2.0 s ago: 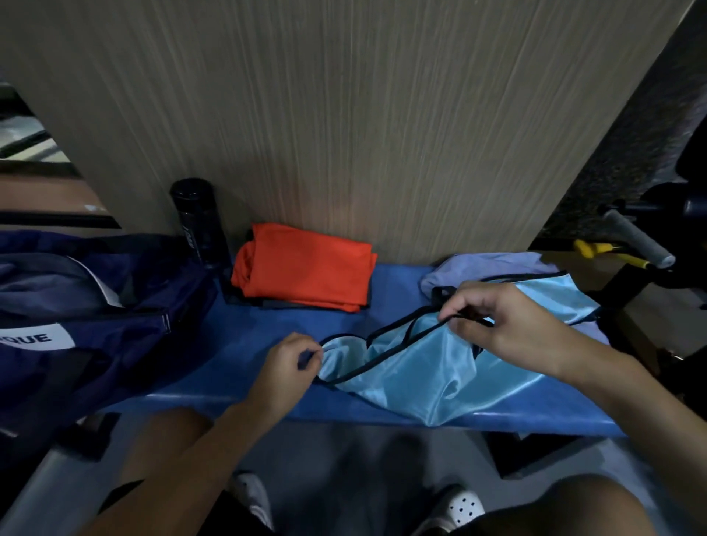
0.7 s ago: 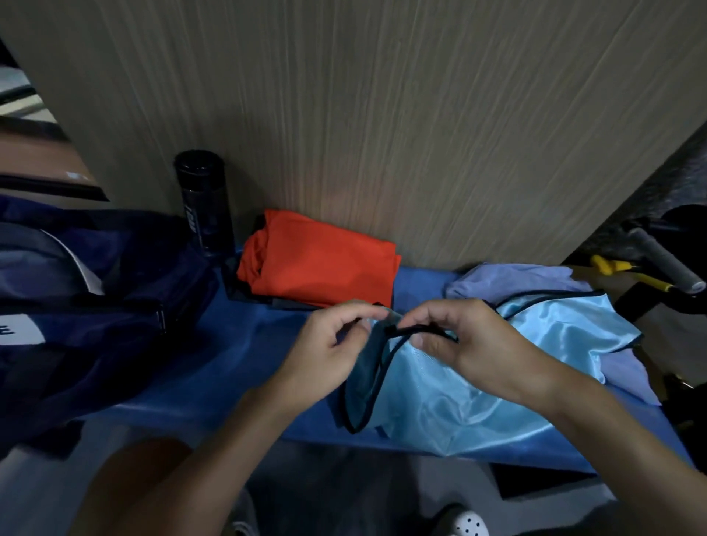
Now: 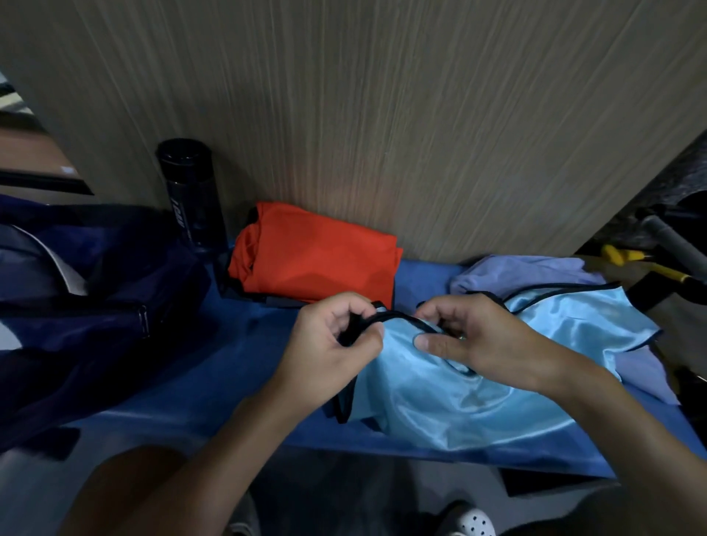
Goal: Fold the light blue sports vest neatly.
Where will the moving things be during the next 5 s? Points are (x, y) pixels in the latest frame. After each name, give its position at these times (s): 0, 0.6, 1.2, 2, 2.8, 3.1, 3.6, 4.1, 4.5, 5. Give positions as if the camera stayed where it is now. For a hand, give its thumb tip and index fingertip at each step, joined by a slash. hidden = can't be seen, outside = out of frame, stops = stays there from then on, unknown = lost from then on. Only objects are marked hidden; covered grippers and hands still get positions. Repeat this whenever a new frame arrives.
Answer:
light blue sports vest: (486, 387) (462, 375) (479, 356) (453, 378) (462, 361) (464, 362) (456, 365) (463, 362) (442, 373) (407, 380)
left hand: (383, 325)/(379, 330) (338, 320)/(341, 308) (303, 316)/(306, 310) (316, 393)/(306, 346) (301, 379)/(303, 350) (300, 376)/(299, 338) (317, 394)/(316, 349) (339, 377)/(339, 343) (300, 384)/(307, 336) (326, 388)/(335, 342)
right hand: (413, 340)/(415, 341) (385, 320)/(385, 322) (398, 346)/(394, 310) (445, 351)/(432, 339) (407, 378)/(406, 350) (409, 387)/(398, 348) (390, 383)/(390, 349) (403, 366)/(405, 345) (366, 385)/(372, 357) (418, 369)/(429, 361)

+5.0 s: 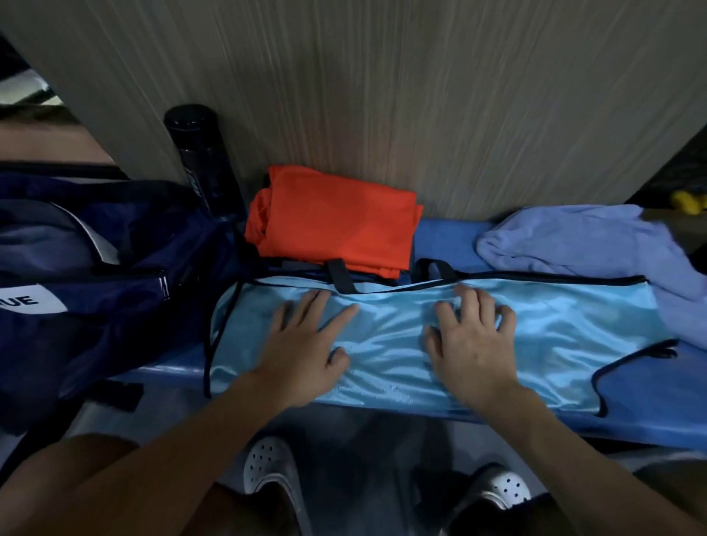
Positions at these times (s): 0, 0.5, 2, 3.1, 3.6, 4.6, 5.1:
light blue sports vest: (425, 340) (432, 339) (495, 362) (410, 323) (408, 329) (381, 331) (415, 340)
left hand: (342, 348)/(352, 304) (368, 313)/(367, 283) (606, 276)/(588, 289) (536, 306)/(558, 277) (544, 307)/(550, 278) (517, 325)/(529, 295) (260, 364)/(254, 343)
right hand: (436, 328)/(450, 322) (493, 329)/(494, 300) (679, 298)/(671, 288) (550, 347)/(566, 311) (604, 366)/(607, 374) (539, 382)/(545, 353) (348, 368)/(346, 346)

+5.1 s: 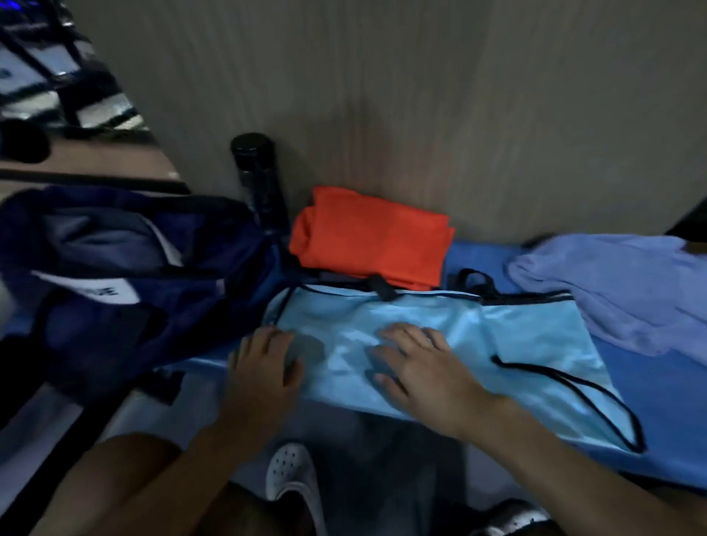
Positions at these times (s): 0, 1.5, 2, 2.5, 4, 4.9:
light blue sports vest: (442, 354) (375, 358) (402, 354) (463, 375) (477, 369) (481, 363)
left hand: (296, 364)/(291, 345) (259, 378)/(248, 376) (287, 370)/(280, 366) (391, 369)/(401, 334) (366, 315)/(372, 294) (371, 320)/(385, 335)
right hand: (377, 374)/(375, 354) (288, 300)/(276, 297) (323, 274)/(304, 278) (460, 326)/(422, 316) (425, 406)/(422, 365) (429, 392)/(426, 370)

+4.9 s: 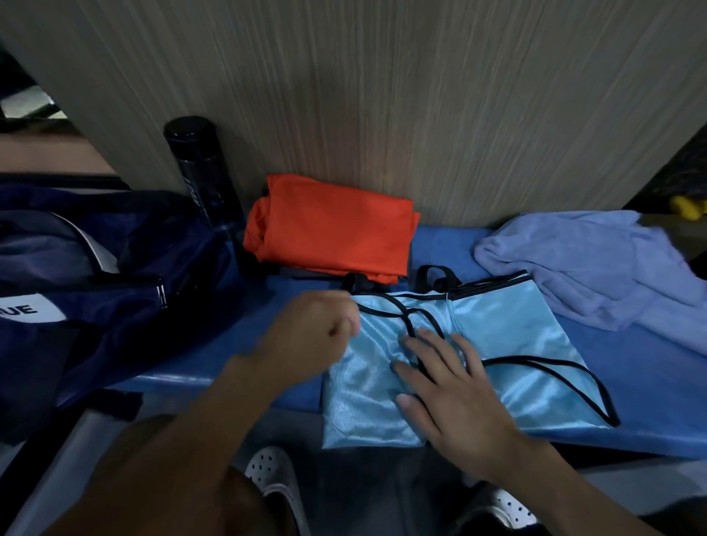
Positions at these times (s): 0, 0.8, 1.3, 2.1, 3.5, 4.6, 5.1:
light blue sports vest: (453, 354) (451, 358) (460, 357) (449, 370) (415, 345) (395, 370) (400, 368)
left hand: (334, 320)/(351, 334) (398, 352)/(395, 303) (413, 350)/(404, 302) (460, 317)/(464, 289) (373, 295)/(387, 304) (360, 324)/(343, 295) (366, 312)/(360, 281)
right hand: (401, 390)/(397, 365) (443, 363)/(447, 343) (454, 364)/(446, 357) (593, 347)/(599, 368) (421, 414)/(413, 389) (420, 301)/(434, 314) (439, 289)/(432, 296)

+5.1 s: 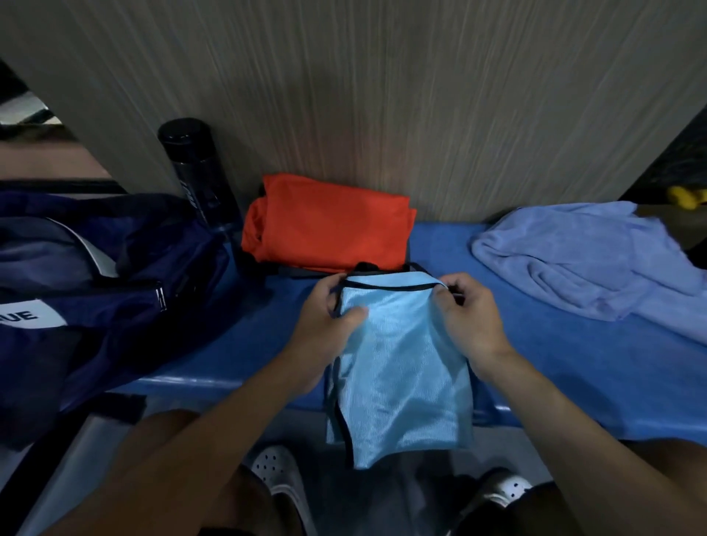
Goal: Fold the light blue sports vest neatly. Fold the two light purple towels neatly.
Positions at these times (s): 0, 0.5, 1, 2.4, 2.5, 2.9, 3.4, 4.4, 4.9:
light blue sports vest: (400, 365) (389, 371) (386, 367) (390, 263) (378, 256) (333, 221) (338, 220) (335, 231) (337, 225)
left hand: (365, 310)/(358, 279) (360, 300)/(371, 288) (370, 289)/(378, 284) (326, 276)/(322, 254) (309, 242)/(311, 223) (294, 150)/(301, 148) (330, 217)/(340, 191) (323, 215)/(328, 195) (329, 215)/(331, 199)
right hand: (437, 285)/(430, 292) (418, 290)/(434, 273) (408, 323)/(419, 284) (424, 193)/(439, 196) (427, 195)/(430, 198) (377, 200)/(381, 206) (346, 224)/(350, 191) (338, 222)/(348, 196) (344, 212)/(349, 200)

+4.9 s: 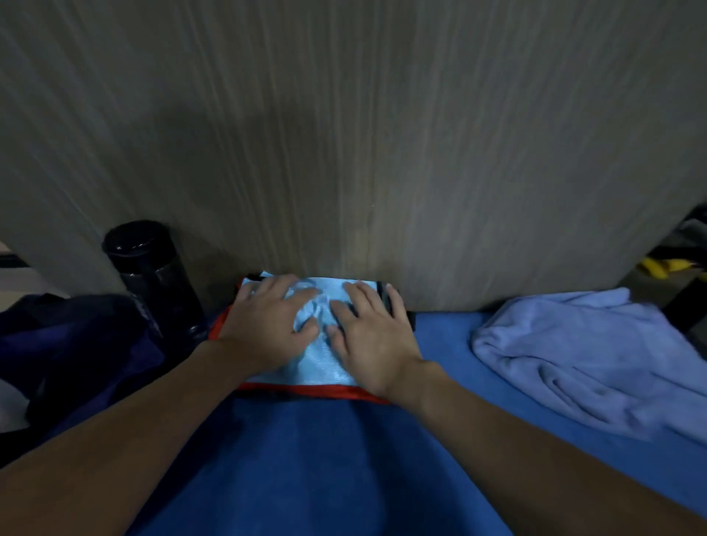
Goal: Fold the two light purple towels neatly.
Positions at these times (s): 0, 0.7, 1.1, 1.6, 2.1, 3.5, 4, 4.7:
light blue sports vest: (320, 329) (297, 324) stops
light purple towel: (569, 359) (584, 361) (593, 360) (514, 418) (527, 431) (565, 474) (615, 380) (555, 491)
left hand: (312, 321)/(312, 297) (523, 352)/(513, 327) (548, 304)/(544, 314) (545, 279)/(551, 292) (577, 299)/(612, 298) (458, 412)/(451, 428) (552, 265)/(553, 274) (457, 446)/(443, 466)
right hand: (331, 324)/(334, 300) (630, 407)/(629, 381) (621, 385)/(627, 371) (547, 390)/(549, 356) (579, 394)/(587, 410) (648, 472)/(685, 506) outside (683, 479)/(697, 461)

